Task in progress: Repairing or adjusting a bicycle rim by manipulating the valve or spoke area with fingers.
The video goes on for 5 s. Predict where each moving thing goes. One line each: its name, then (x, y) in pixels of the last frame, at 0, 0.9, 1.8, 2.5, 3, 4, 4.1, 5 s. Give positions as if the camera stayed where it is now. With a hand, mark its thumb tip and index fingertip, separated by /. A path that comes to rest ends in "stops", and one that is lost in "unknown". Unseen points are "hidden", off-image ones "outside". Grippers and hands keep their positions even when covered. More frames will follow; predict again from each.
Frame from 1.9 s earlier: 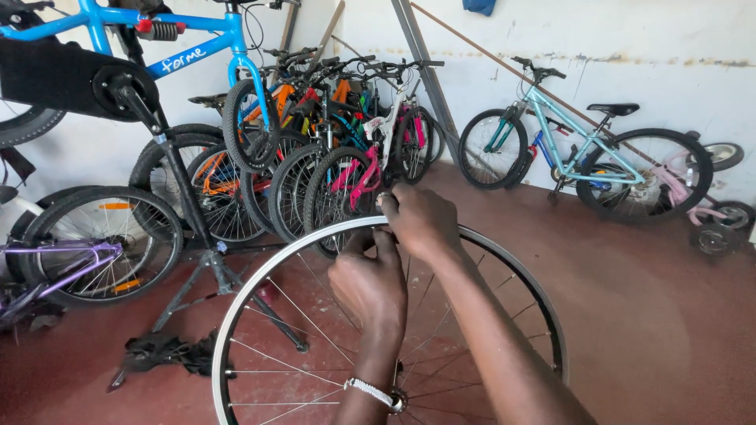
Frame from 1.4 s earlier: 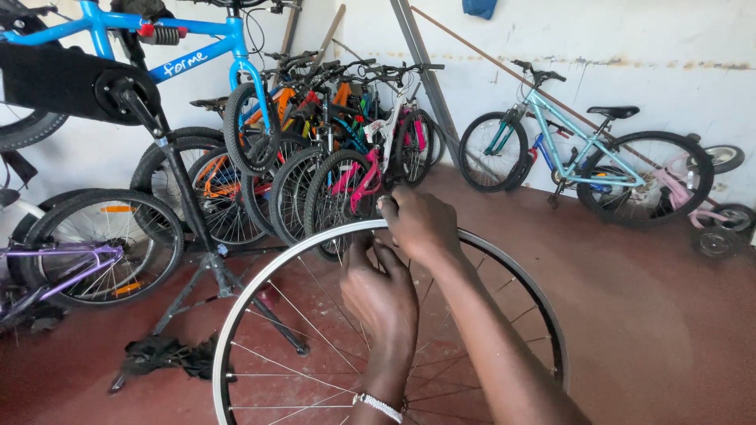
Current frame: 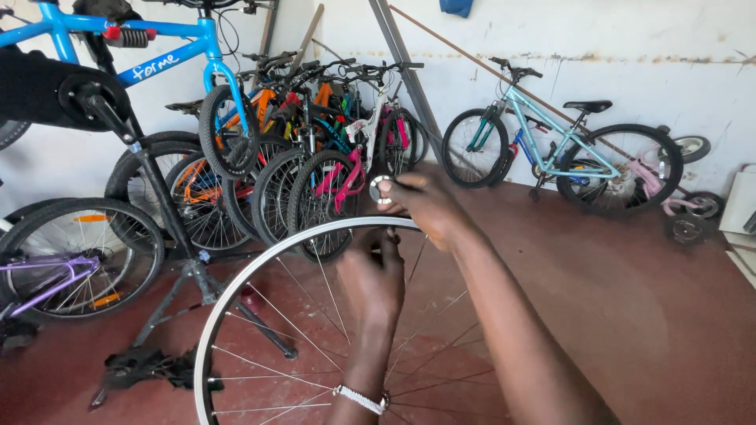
small round metal spoke wrench: (383, 190) (379, 195) (389, 187) (413, 175) (445, 197) (390, 200) stops
left hand: (385, 234)/(394, 237) (383, 237)/(387, 246) (424, 259)/(424, 251) (424, 247)/(422, 246) (412, 233)/(416, 237) (363, 234)/(369, 239) stops
right hand: (377, 182)/(378, 193) (373, 187)/(375, 200) (388, 184)/(384, 188) (413, 168)/(410, 177) (444, 187)/(446, 202) (390, 193)/(392, 200) (389, 195)/(394, 203) (395, 196)/(398, 208)

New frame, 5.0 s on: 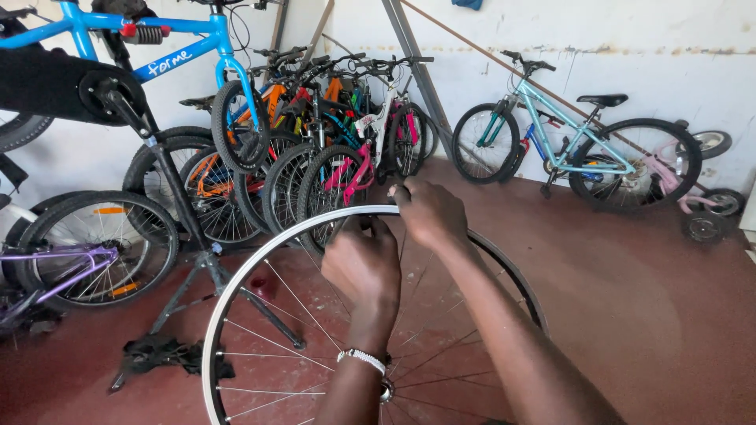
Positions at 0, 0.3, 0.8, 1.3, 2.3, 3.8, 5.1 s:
small round metal spoke wrench: (397, 194) (415, 185) (427, 187) (426, 189) (423, 194) (418, 196) (439, 186)
left hand: (368, 225)/(371, 227) (384, 239)/(381, 240) (409, 227)/(417, 232) (412, 225)/(409, 234) (408, 227)/(413, 240) (408, 229)/(410, 229) (442, 236)/(447, 238)
right hand: (396, 188)/(400, 200) (409, 180)/(409, 180) (424, 177)/(419, 190) (422, 180)/(420, 189) (414, 188)/(416, 198) (410, 191)/(414, 203) (437, 176)/(429, 186)

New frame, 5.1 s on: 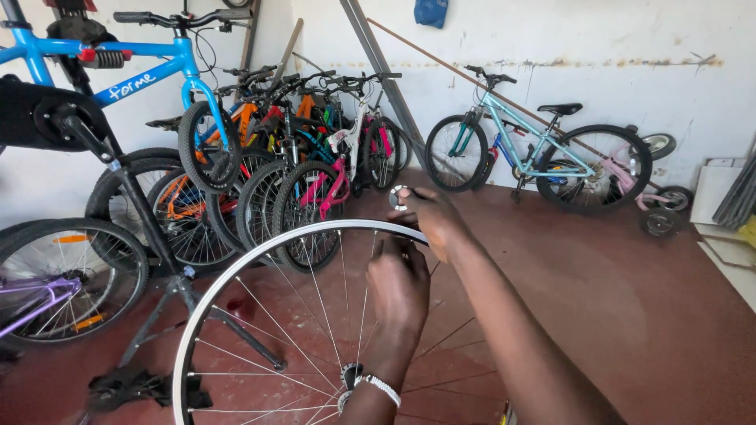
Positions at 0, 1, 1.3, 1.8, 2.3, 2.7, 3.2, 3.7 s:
small round metal spoke wrench: (400, 198) (416, 217) (414, 216) (409, 212) (410, 209) (415, 209) (420, 212) (455, 207)
left hand: (405, 246)/(410, 247) (390, 242)/(392, 242) (392, 242)/(383, 241) (385, 243)/(393, 246) (386, 242)/(391, 244) (382, 243)/(385, 246) (426, 256)/(426, 251) (414, 257)/(417, 262)
right hand: (397, 189)/(392, 199) (421, 209)/(422, 228) (415, 210)/(419, 225) (410, 208)/(412, 215) (418, 201)/(415, 213) (416, 199)/(413, 212) (422, 205)/(417, 216) (455, 197)/(441, 207)

